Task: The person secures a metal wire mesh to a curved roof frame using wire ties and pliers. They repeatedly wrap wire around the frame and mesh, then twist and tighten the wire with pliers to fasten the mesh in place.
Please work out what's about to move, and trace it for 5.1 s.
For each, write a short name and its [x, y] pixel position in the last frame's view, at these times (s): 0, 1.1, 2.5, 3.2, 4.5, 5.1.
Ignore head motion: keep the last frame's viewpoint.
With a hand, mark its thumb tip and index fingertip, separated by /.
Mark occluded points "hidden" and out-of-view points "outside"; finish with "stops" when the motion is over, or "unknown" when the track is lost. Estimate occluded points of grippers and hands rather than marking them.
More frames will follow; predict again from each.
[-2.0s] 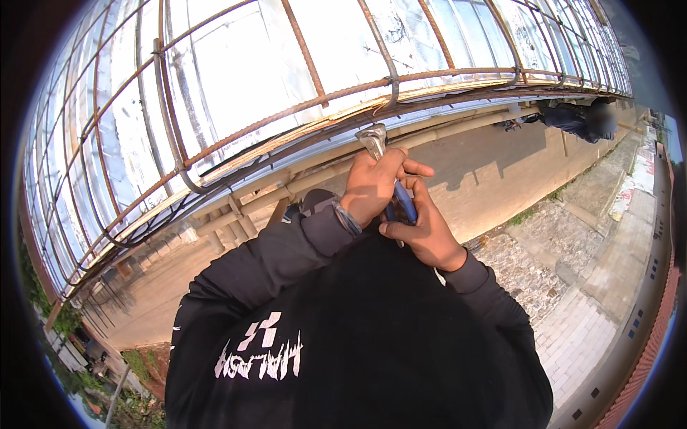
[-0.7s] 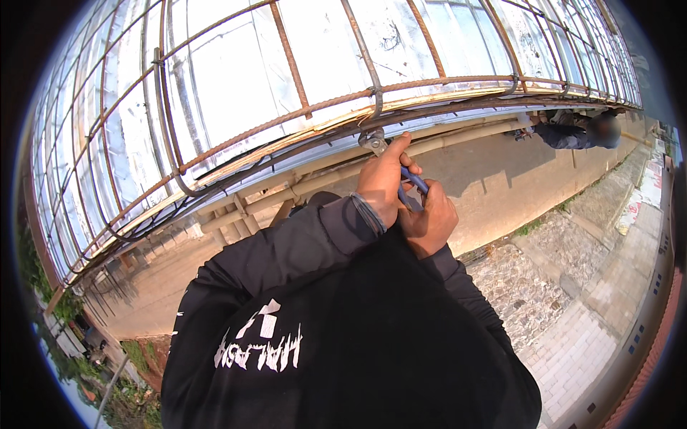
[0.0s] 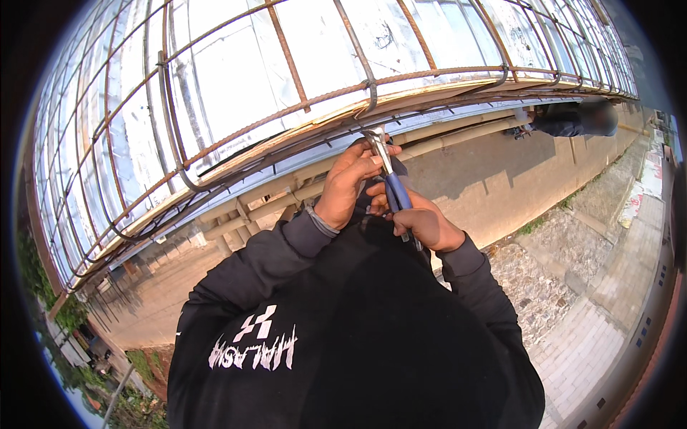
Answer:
blue-handled pliers: [393, 180] [404, 162] [405, 177] [391, 178] [388, 170] [402, 171]
left hand: [379, 157]/[391, 140] [421, 144]/[419, 140] [419, 144]/[413, 158] [368, 150]/[389, 155] [388, 165]/[403, 165] [402, 158]/[413, 154]
right hand: [395, 218]/[379, 193] [410, 179]/[419, 166] [406, 211]/[424, 193] [406, 212]/[381, 197] [400, 206]/[384, 188] [408, 216]/[401, 205]

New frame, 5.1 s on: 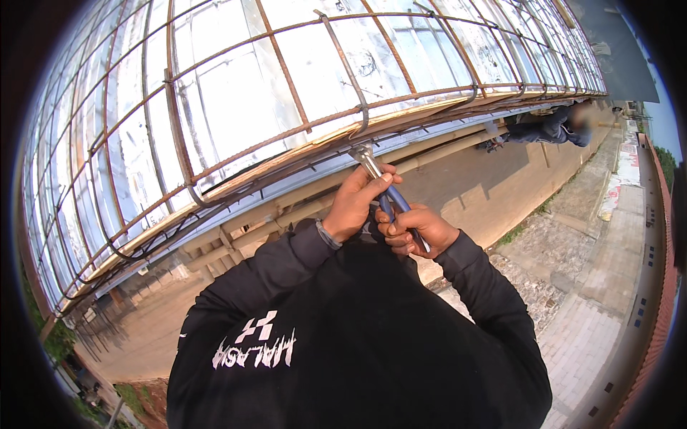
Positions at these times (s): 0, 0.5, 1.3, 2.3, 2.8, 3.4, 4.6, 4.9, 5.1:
blue-handled pliers: [385, 187] [396, 178] [390, 175] [385, 178] [373, 184] [344, 201] [386, 166] [390, 159] [383, 169]
left hand: [385, 175]/[394, 171] [406, 164]/[406, 160] [409, 177]/[413, 181] [401, 178]/[405, 174] [384, 187]/[386, 178] [363, 181]/[365, 167] [336, 244]/[333, 239] [335, 229]/[334, 227] [332, 225]/[331, 223]
right hand: [395, 227]/[387, 219] [410, 199]/[414, 179] [419, 198]/[425, 189] [409, 205]/[411, 184] [384, 204]/[390, 193] [348, 229]/[343, 207] [407, 173]/[406, 165] [407, 180]/[408, 167] [405, 183]/[405, 169]

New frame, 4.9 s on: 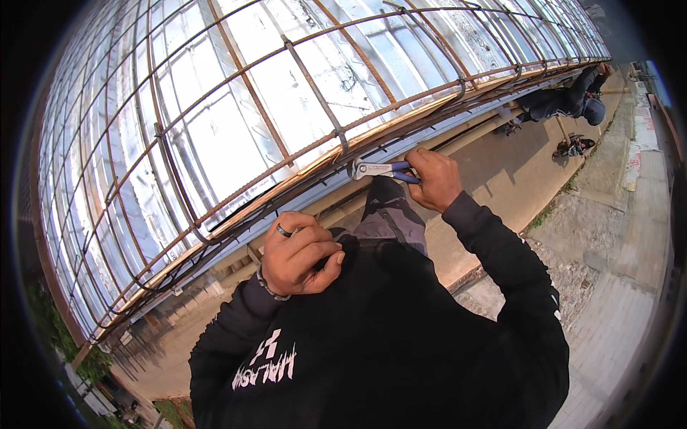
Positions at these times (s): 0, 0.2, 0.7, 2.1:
blue-handled pliers: [393, 169] [387, 181] [394, 195] [362, 210]
left hand: [336, 250]/[334, 249] [333, 246]/[331, 245] [325, 233]/[320, 236] [299, 206]/[265, 159]
right hand: [413, 188]/[411, 175] [412, 191]/[409, 178] [401, 190]/[406, 184] [366, 239]/[370, 238]

